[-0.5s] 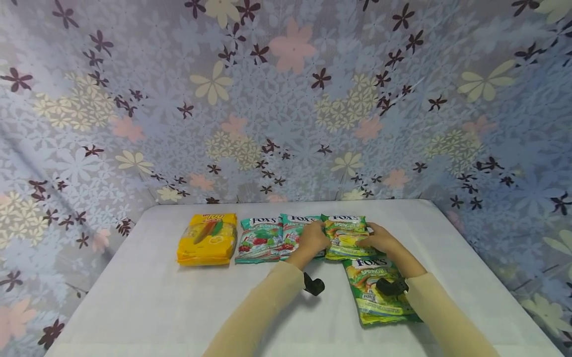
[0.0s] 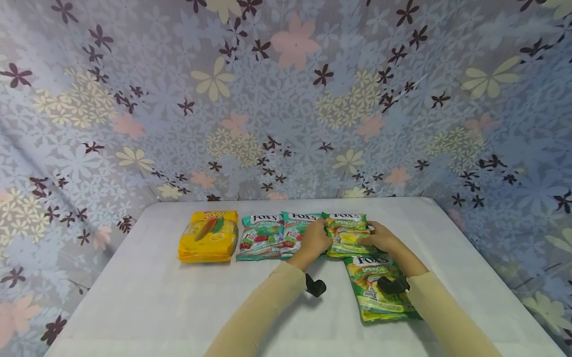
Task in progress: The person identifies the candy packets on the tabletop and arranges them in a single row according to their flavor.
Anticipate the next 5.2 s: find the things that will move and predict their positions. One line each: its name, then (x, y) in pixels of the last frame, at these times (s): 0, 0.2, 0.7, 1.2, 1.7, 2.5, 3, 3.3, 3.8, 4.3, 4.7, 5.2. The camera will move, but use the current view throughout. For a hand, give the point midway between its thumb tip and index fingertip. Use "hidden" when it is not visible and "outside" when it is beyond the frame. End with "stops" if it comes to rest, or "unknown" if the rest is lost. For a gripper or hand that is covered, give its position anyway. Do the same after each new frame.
green Fox's Spring Tea candy packet: (380, 287) (380, 287) (380, 287) (380, 287) (381, 287) (377, 303) (349, 290) (335, 275) (321, 258) stops
left hand: (334, 231) (334, 231) (349, 246) (354, 271) (358, 277) (359, 287) (336, 274) (321, 261) (307, 248) stops
right hand: (368, 230) (369, 229) (382, 233) (402, 255) (402, 271) (406, 288) (379, 276) (364, 262) (351, 248) stops

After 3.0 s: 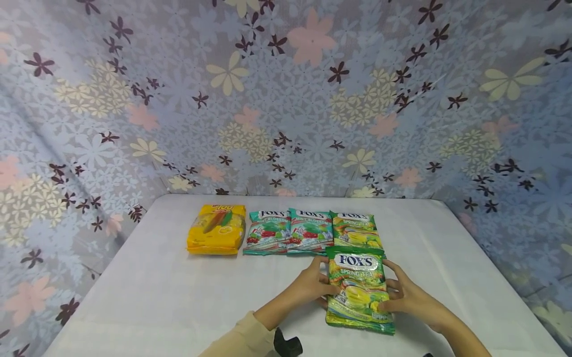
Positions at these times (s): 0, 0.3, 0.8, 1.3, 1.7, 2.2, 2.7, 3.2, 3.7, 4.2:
green Fox's Spring Tea candy packet: (358, 290) (344, 274) (332, 257) (329, 253) (329, 253) (330, 256) (357, 257) (378, 245) (395, 236) (400, 236)
left hand: (343, 273) (328, 259) (315, 246) (311, 240) (311, 240) (313, 243) (341, 247) (363, 236) (377, 232) (384, 234)
right hand: (386, 277) (371, 263) (360, 248) (358, 245) (357, 245) (359, 248) (384, 248) (405, 237) (419, 229) (424, 229)

